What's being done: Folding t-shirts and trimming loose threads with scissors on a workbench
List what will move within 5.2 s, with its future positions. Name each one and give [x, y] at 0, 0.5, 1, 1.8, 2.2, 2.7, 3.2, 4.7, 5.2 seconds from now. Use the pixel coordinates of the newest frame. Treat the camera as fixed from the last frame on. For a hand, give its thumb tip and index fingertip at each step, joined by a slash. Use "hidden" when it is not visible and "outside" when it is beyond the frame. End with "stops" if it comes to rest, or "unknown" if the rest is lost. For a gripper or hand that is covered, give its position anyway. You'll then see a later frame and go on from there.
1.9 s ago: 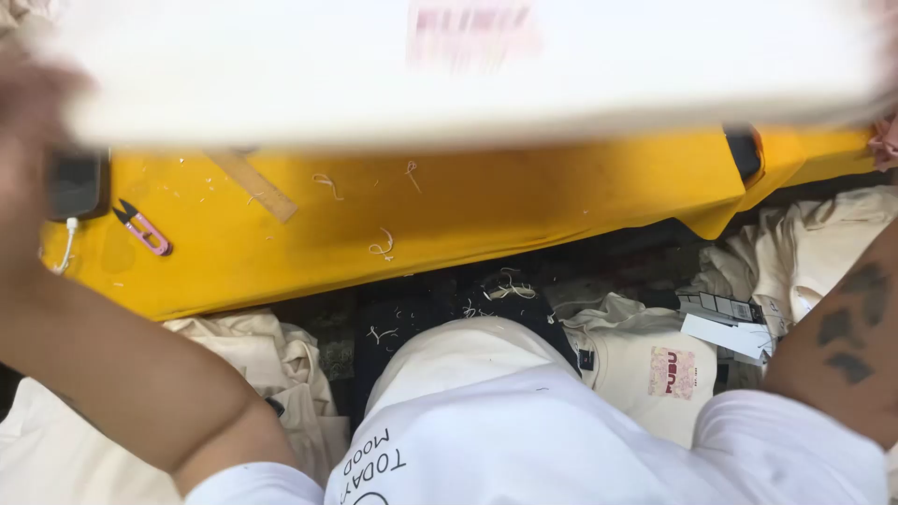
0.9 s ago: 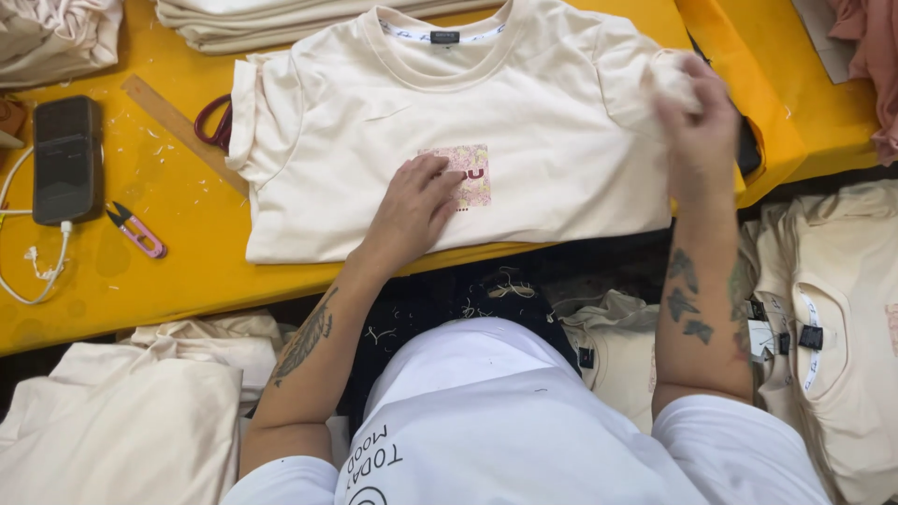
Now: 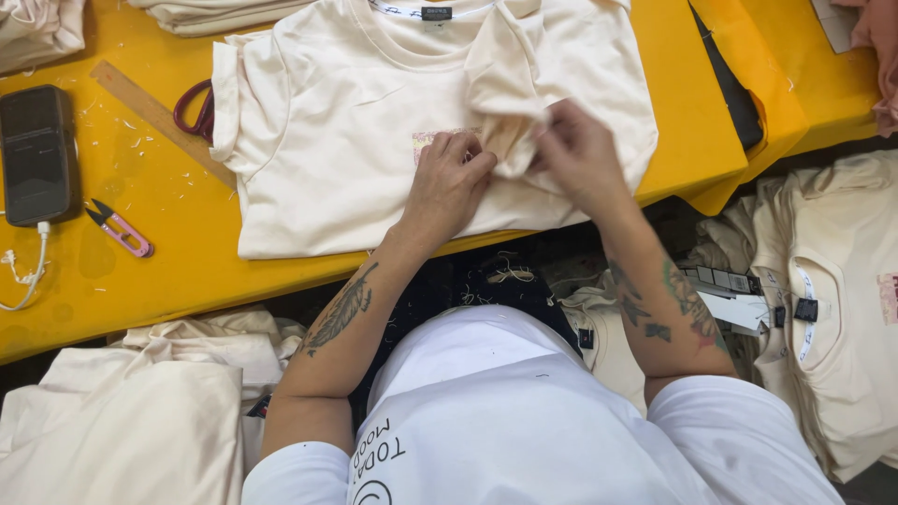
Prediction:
cream FUBU t-shirt: [438, 119] [440, 125] [442, 125] [442, 124] [444, 127] [441, 121] [441, 119] [420, 123] [423, 121]
left hand: [489, 166]/[487, 165] [501, 127]/[498, 106] [480, 80]/[471, 98] [434, 109]/[436, 97] [534, 90]/outside [250, 152]/[213, 130] [212, 129]/[210, 123] [296, 191]/[307, 185] [185, 166]/[178, 168]
right hand: [535, 132]/[542, 132] [612, 112]/[589, 109] [596, 118]/[571, 120] [575, 163]/[572, 139] [698, 140]/[783, 133] [320, 167]/[296, 138] [285, 116]/[274, 96] [330, 95]/[334, 86] [347, 64]/[355, 46]

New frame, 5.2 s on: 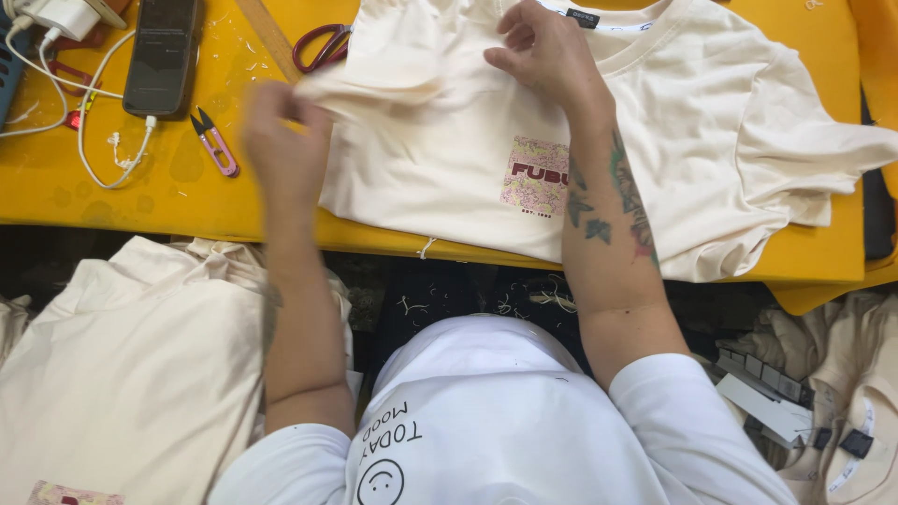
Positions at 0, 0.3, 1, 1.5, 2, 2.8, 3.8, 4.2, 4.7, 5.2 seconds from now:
cream FUBU t-shirt: [547, 133] [543, 134] [566, 135] [588, 127] [608, 111] [559, 180] [554, 174] [562, 176] stops
left hand: [310, 111]/[305, 112] [381, 141]/[387, 101] [376, 183]/[353, 176] outside [277, 144]/[289, 135] [414, 86]/[424, 74] [374, 75]/[372, 50] [366, 69]/[373, 56] [369, 59]/[360, 39] [367, 66]/[362, 50]
right hand: [490, 53]/[504, 37] [491, 62]/[505, 23] [734, 265]/[753, 278] unknown

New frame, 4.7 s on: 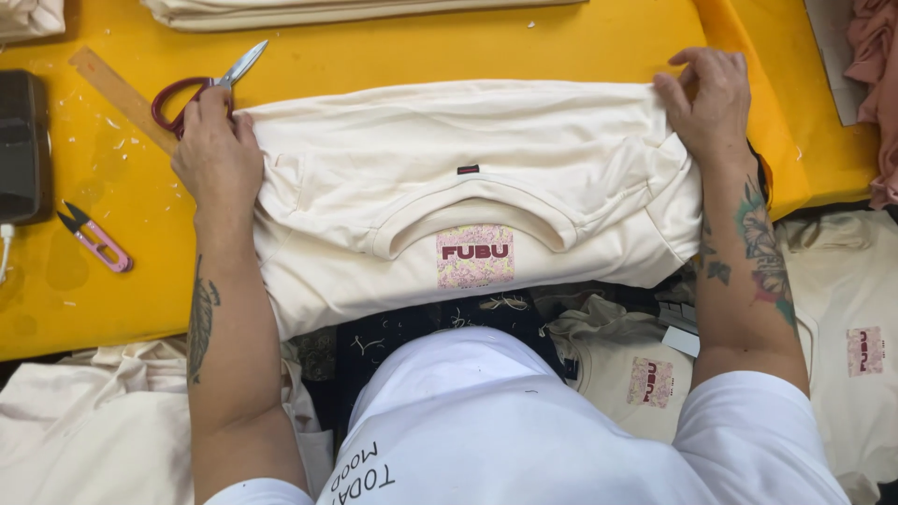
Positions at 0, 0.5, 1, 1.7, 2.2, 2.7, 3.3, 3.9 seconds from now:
left hand: [242, 119]/[226, 101] [241, 129]/[230, 114] [245, 125]/[230, 100] [247, 152]/[241, 133] [242, 131]/[240, 119] [241, 137]/[239, 123] [236, 138]/[236, 120] [237, 119]/[221, 108]
right hand: [658, 76]/[672, 70] [671, 105]/[696, 84] [651, 112]/[672, 95] [663, 157]/[661, 156] [658, 91]/[663, 73] [481, 165]/[482, 106] [605, 149]/[595, 99] [656, 83]/[673, 83]

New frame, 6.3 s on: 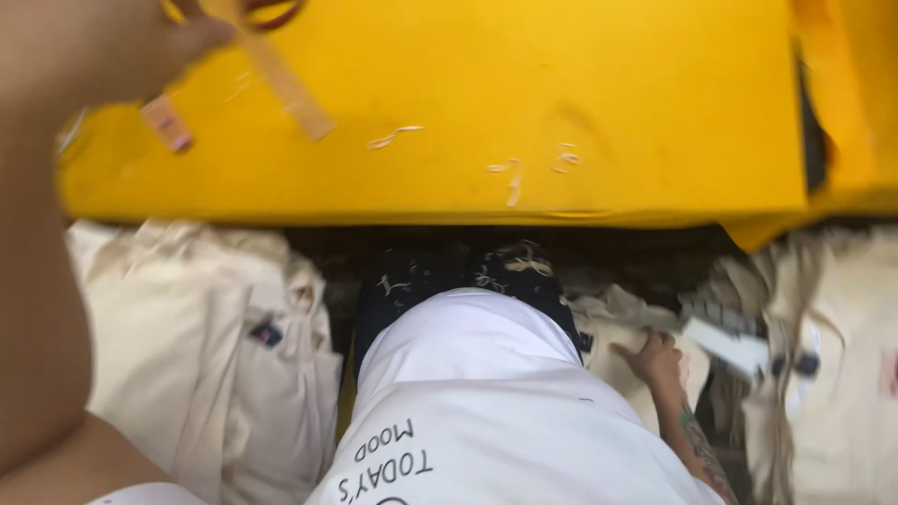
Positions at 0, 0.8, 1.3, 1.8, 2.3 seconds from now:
cream FUBU t-shirt: [638, 372] [649, 366] [729, 364] outside [603, 88]
left hand: [278, 32]/[282, 8] [523, 85]/[530, 83] [533, 84]/[539, 85] [523, 83]/[531, 70] outside
right hand: [610, 338]/[639, 316] [675, 386]/[708, 401] [826, 379]/[809, 370] outside/[871, 257] [709, 192]/[726, 146]

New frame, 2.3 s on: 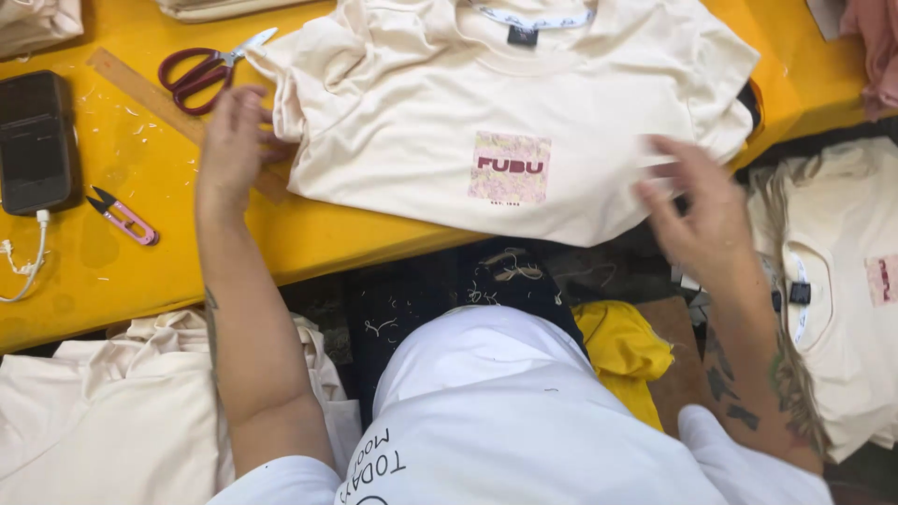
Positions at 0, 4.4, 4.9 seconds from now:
cream FUBU t-shirt: [516, 126] [451, 39] [472, 59]
left hand: [258, 99]/[268, 94] [298, 187]/[302, 172] [308, 195]/[293, 173]

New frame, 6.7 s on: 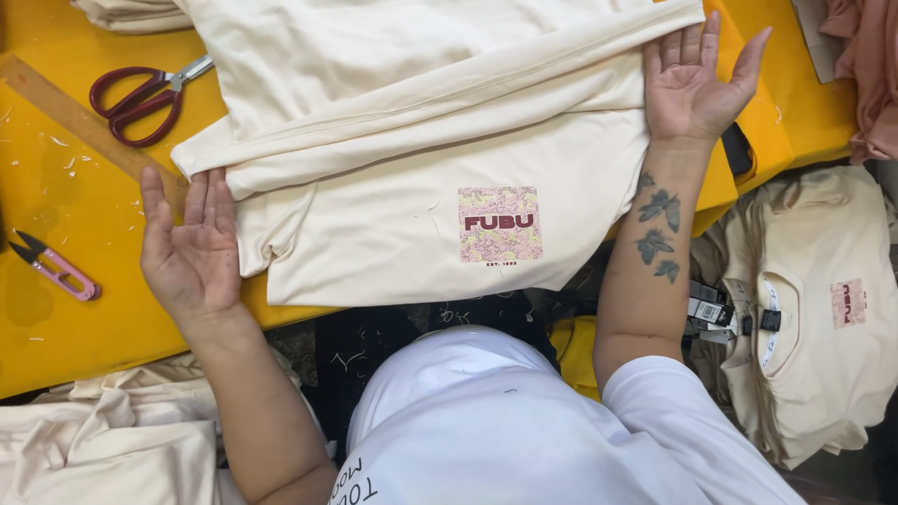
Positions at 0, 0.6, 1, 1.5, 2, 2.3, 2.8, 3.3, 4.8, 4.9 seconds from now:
cream FUBU t-shirt: [435, 63] [438, 56] [437, 61] [456, 48] [462, 100] [452, 141] [454, 160] [454, 160] [407, 271] [413, 289]
left hand: [165, 204]/[147, 172] [125, 213]/[135, 178] [128, 210]/[133, 176] [165, 188]/[153, 168] [183, 211]/[178, 184] [194, 272]/[202, 260] [241, 276]/[215, 248] [414, 286]/[411, 241] outside/[43, 462] outside/[89, 486]
right hand: [766, 35]/[718, 9] [753, 42]/[718, 12] [748, 58]/[721, 20] [755, 62]/[724, 21] [766, 131]/[784, 100] [678, 206]/[692, 193] [671, 233]/[696, 198] [487, 300]/[481, 233] [689, 472]/[686, 434] [668, 377]/[628, 346]

